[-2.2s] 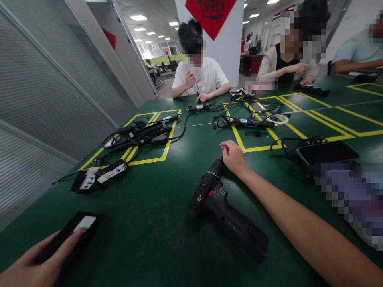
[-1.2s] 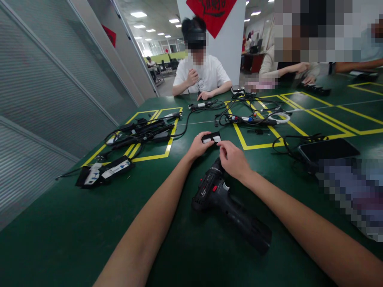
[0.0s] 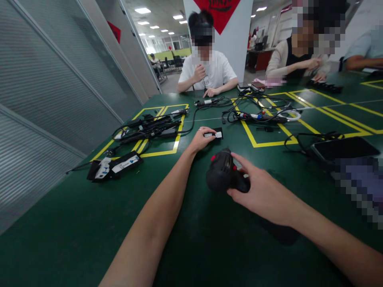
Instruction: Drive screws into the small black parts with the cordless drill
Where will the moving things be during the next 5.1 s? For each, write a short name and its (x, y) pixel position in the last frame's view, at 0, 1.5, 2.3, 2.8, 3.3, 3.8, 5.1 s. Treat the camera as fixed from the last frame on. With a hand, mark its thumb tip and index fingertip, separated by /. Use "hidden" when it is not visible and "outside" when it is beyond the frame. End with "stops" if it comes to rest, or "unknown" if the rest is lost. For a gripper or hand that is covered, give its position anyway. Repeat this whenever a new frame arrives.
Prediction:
black and red cordless drill: (238, 183) (251, 165) (251, 165) (250, 165) stops
right hand: (231, 191)/(229, 155) (237, 162)/(237, 166) (237, 163)/(237, 166) (234, 162)/(236, 166) (231, 166)/(231, 163) (236, 173)/(240, 176) (235, 176)/(235, 174)

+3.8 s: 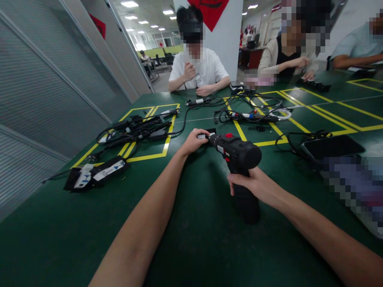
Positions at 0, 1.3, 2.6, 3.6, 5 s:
right hand: (227, 178)/(231, 181) (226, 181)/(226, 178) (227, 181)/(226, 173) stops

